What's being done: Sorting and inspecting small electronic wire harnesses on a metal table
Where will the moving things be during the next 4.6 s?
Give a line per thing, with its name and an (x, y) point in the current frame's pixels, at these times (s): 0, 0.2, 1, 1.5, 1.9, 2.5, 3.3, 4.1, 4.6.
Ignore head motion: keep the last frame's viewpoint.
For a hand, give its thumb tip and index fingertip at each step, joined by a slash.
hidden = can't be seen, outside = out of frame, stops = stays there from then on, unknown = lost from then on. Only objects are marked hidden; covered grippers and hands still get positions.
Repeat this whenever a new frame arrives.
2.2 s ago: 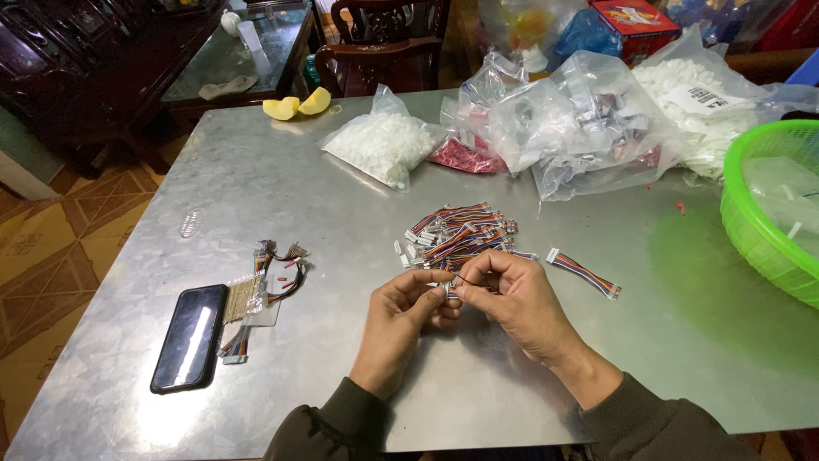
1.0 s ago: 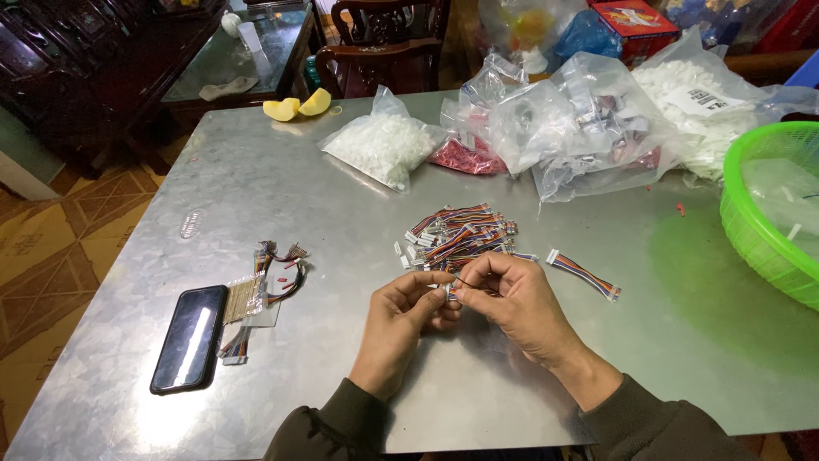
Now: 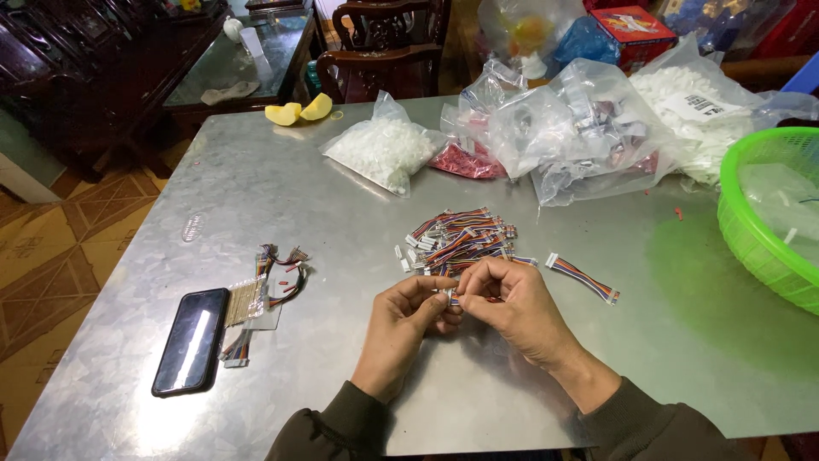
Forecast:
multicolored wire harness with white connectors: (463, 298) (462, 298) (563, 294) stops
multicolored wire harness with white connectors: hidden hidden (499, 258) (501, 252) (481, 248) (500, 251) (495, 289) (500, 282) (497, 292)
left hand: (447, 295)/(456, 287) (446, 297)/(456, 290) (417, 305)/(419, 276) (420, 308)/(421, 284) (436, 304)/(435, 289) (430, 294)/(430, 282) (468, 319)/(460, 331) (409, 285)/(420, 278) (451, 309)/(446, 303)
right hand: (459, 300)/(471, 304) (453, 299)/(464, 297) (497, 327)/(485, 293) (507, 260)/(499, 244) (473, 255)/(472, 247) (503, 277)/(501, 277) (467, 304)/(466, 299) (494, 273)/(494, 271) (482, 282)/(482, 283)

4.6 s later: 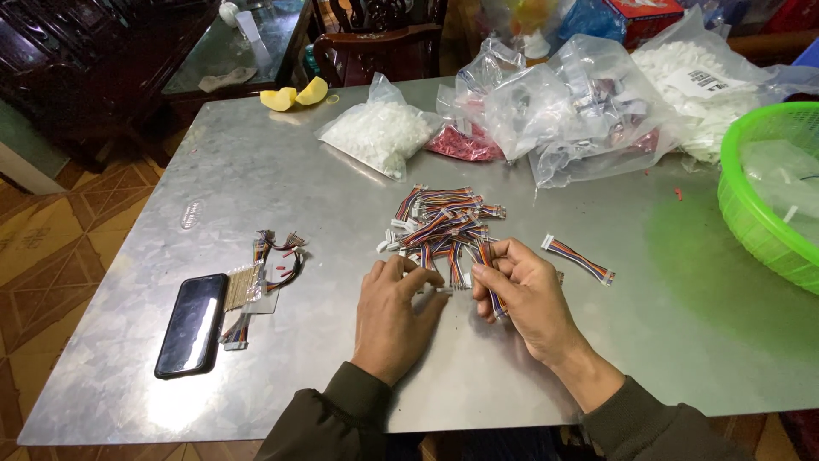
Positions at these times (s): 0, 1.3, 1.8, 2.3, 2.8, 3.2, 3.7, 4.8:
multicolored wire harness with white connectors: (490, 275) (481, 272) (475, 276) (475, 278) (467, 279) stops
left hand: (446, 293)/(441, 287) (445, 278)/(446, 276) (434, 271)/(447, 257) (441, 276)/(449, 264) (440, 278)/(449, 269) (449, 277)/(450, 281) (450, 286)/(454, 263) (450, 279)/(450, 282)
right hand: (475, 265)/(476, 267) (464, 280)/(460, 276) (458, 285)/(455, 280) (458, 287)/(457, 285) (457, 289)/(458, 293) (459, 285)/(464, 288) (467, 287)/(476, 291) (454, 291)/(456, 291)

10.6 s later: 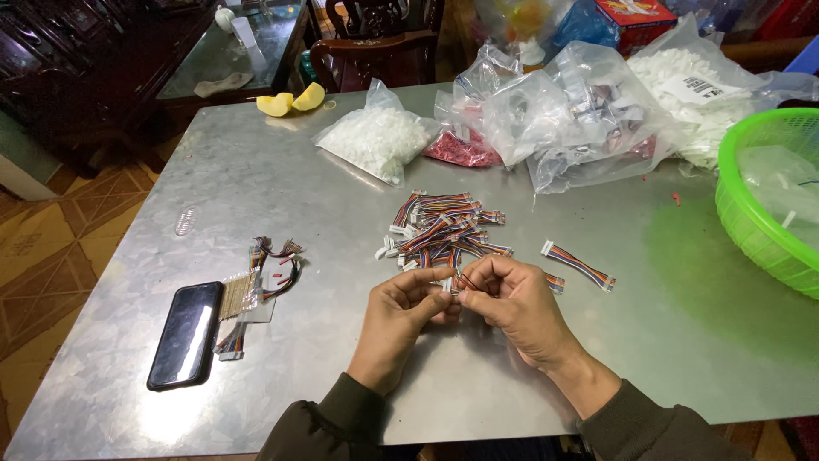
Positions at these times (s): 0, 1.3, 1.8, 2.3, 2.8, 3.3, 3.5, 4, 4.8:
left hand: (451, 294)/(452, 273) (445, 286)/(451, 274) (444, 287)/(452, 281) (448, 283)/(450, 291) (445, 286)/(454, 276) stops

